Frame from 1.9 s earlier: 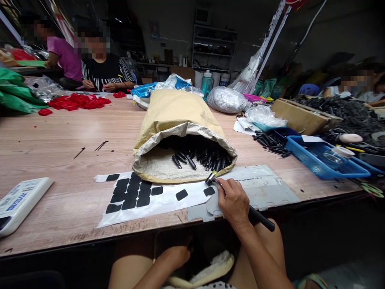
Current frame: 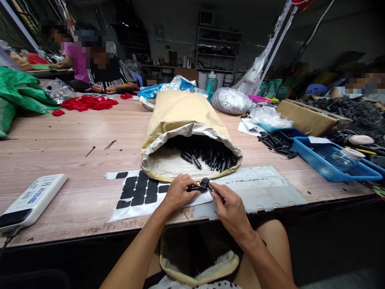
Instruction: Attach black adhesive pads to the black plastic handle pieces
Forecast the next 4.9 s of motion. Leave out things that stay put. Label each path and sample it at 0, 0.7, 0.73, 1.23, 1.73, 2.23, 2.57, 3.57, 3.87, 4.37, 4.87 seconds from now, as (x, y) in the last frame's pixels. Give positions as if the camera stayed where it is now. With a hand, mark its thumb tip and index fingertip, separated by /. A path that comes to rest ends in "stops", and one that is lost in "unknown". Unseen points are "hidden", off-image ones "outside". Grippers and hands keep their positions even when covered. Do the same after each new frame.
small hammer with black grip: (232, 214) (236, 215) (237, 214) (245, 207) (245, 206) (245, 206) (245, 206) (245, 206) (245, 207) (234, 211) (235, 210)
black plastic handle piece: (196, 189) (198, 188) (198, 188) (196, 187) (196, 188) (211, 263) hidden hidden hidden hidden hidden
black plastic handle piece: (197, 163) (197, 163) (197, 163) (197, 163) (197, 163) (197, 163) (197, 163) (199, 182) (198, 187) stops
left hand: (199, 191)/(200, 188) (198, 191)/(199, 188) (198, 191)/(199, 188) (196, 192)/(196, 187) (197, 192)/(197, 187) (209, 267)/(210, 260) (199, 262)/(201, 243) (203, 186)/(203, 182) (197, 191)/(199, 185) stops
right hand: (216, 192)/(210, 183) (220, 194)/(213, 185) (221, 193)/(214, 184) (227, 188)/(223, 181) (226, 188)/(223, 180) (226, 187)/(223, 180) (226, 188)/(223, 181) (226, 188)/(223, 180) (227, 187)/(223, 181) (215, 190)/(209, 182) (217, 190)/(211, 182)

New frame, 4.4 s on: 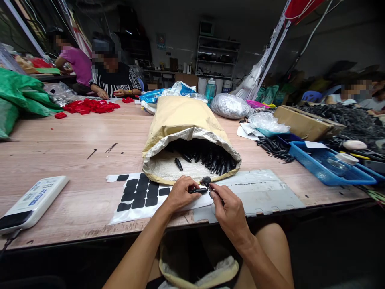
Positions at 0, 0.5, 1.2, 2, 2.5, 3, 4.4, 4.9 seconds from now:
small hammer with black grip: (233, 214) (234, 213) (242, 207) (241, 206) (241, 206) (241, 207) (230, 218) (239, 210)
black plastic handle piece: (179, 165) (179, 165) (179, 165) (179, 165) (179, 165) (186, 164) (196, 191) (198, 193)
left hand: (199, 194)/(200, 191) (198, 195)/(199, 190) (199, 195)/(199, 191) (202, 260)/(204, 256) (219, 230)/(214, 233) (188, 169)/(185, 168) (199, 195)/(199, 194) (198, 198)/(199, 193)
right hand: (215, 193)/(208, 184) (217, 193)/(211, 185) (224, 187)/(220, 181) (223, 188)/(221, 181) (223, 188)/(221, 181) (223, 188)/(221, 181) (213, 197)/(206, 186) (222, 189)/(218, 180)

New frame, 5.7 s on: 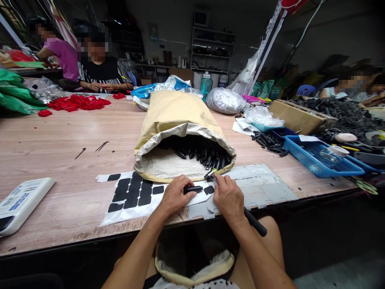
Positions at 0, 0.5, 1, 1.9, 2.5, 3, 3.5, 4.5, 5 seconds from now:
small hammer with black grip: (235, 204) (236, 204) (234, 204) (235, 204) (236, 204) (223, 211) (228, 207) (236, 203) (236, 203)
black plastic handle piece: (192, 189) (220, 253) hidden hidden hidden hidden hidden hidden hidden
black plastic handle piece: (180, 154) (180, 154) (180, 154) (180, 158) (192, 189) (190, 187) (192, 187) (192, 189) (215, 250)
left hand: (194, 193)/(194, 188) (217, 248)/(216, 251) (202, 265)/(207, 251) (183, 161)/(182, 158) (194, 192)/(194, 187) (193, 190)/(195, 188) (193, 190)/(195, 188) (192, 191)/(192, 188) (210, 249)/(215, 247)
right hand: (218, 184)/(216, 176) (216, 183)/(217, 178) (216, 183)/(217, 179) (216, 183)/(216, 179) (219, 183)/(216, 176) (206, 190)/(200, 182) (209, 190)/(204, 181) (218, 183)/(216, 175) (217, 183)/(216, 177)

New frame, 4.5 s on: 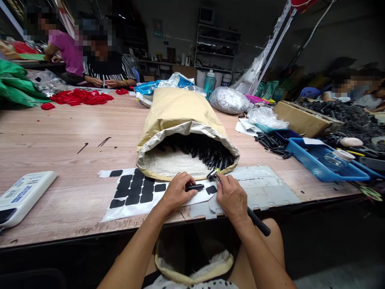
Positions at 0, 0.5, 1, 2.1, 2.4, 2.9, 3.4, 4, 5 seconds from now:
small hammer with black grip: (239, 204) (238, 203) (239, 204) (238, 204) (238, 203) (238, 203) (238, 204) (239, 205) (229, 219)
black plastic handle piece: (194, 188) (217, 251) hidden hidden hidden hidden hidden hidden hidden
black plastic handle piece: hidden hidden hidden hidden hidden hidden (173, 171) (196, 196) (192, 197)
left hand: (195, 190)/(195, 187) (213, 249)/(217, 247) (194, 251)/(195, 237) unknown
right hand: (220, 183)/(218, 175) (220, 183)/(219, 177) (220, 183)/(219, 177) (220, 183)/(217, 176) (220, 183)/(217, 177) (220, 183)/(218, 177) (220, 183)/(218, 177) (220, 183)/(218, 177) (209, 203)/(203, 193)

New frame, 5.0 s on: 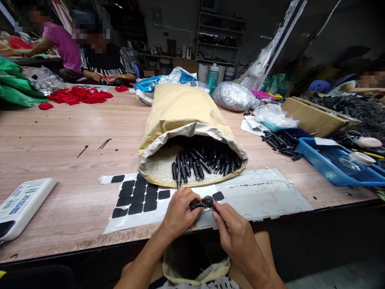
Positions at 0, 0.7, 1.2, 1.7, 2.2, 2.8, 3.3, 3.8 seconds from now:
small hammer with black grip: (241, 234) (255, 224) (254, 223) (254, 221) (254, 221) (254, 221) (247, 228) (250, 232)
black plastic handle piece: (199, 205) (200, 204) (209, 217) hidden hidden hidden hidden hidden
black plastic handle piece: (179, 178) (179, 178) (179, 178) (179, 178) (178, 181) (201, 201) stops
left hand: (201, 207)/(202, 204) (199, 207)/(200, 203) (210, 225)/(210, 222) unknown
right hand: (218, 214)/(211, 203) (234, 198)/(229, 190) (234, 199)/(229, 189) (234, 199)/(229, 189) (233, 199)/(229, 189) (234, 198)/(229, 189) (224, 206)/(217, 195) (225, 208)/(217, 195)

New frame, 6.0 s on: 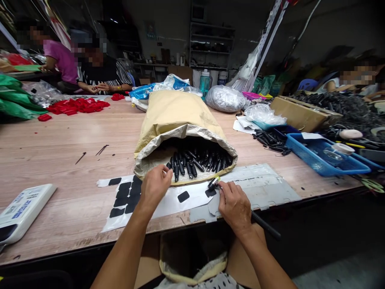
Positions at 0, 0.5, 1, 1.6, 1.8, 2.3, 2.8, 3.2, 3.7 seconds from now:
small hammer with black grip: (244, 210) (243, 209) (244, 210) (230, 221) (235, 217) (245, 208) stops
black plastic handle piece: (168, 168) (185, 178) (194, 195) (191, 196) (194, 195) (194, 195) (193, 196) (212, 245) hidden
left hand: (174, 173)/(172, 177) (183, 182)/(181, 180) (193, 199)/(193, 194) (192, 198)/(192, 194) (193, 198)/(192, 194) (192, 199)/(192, 195) (195, 199)/(195, 193) (208, 244)/(211, 241) unknown
right hand: (223, 191)/(219, 183) (222, 191)/(219, 183) (224, 190)/(219, 181) (209, 198)/(200, 190) (213, 196)/(206, 187) (224, 188)/(219, 183) stops

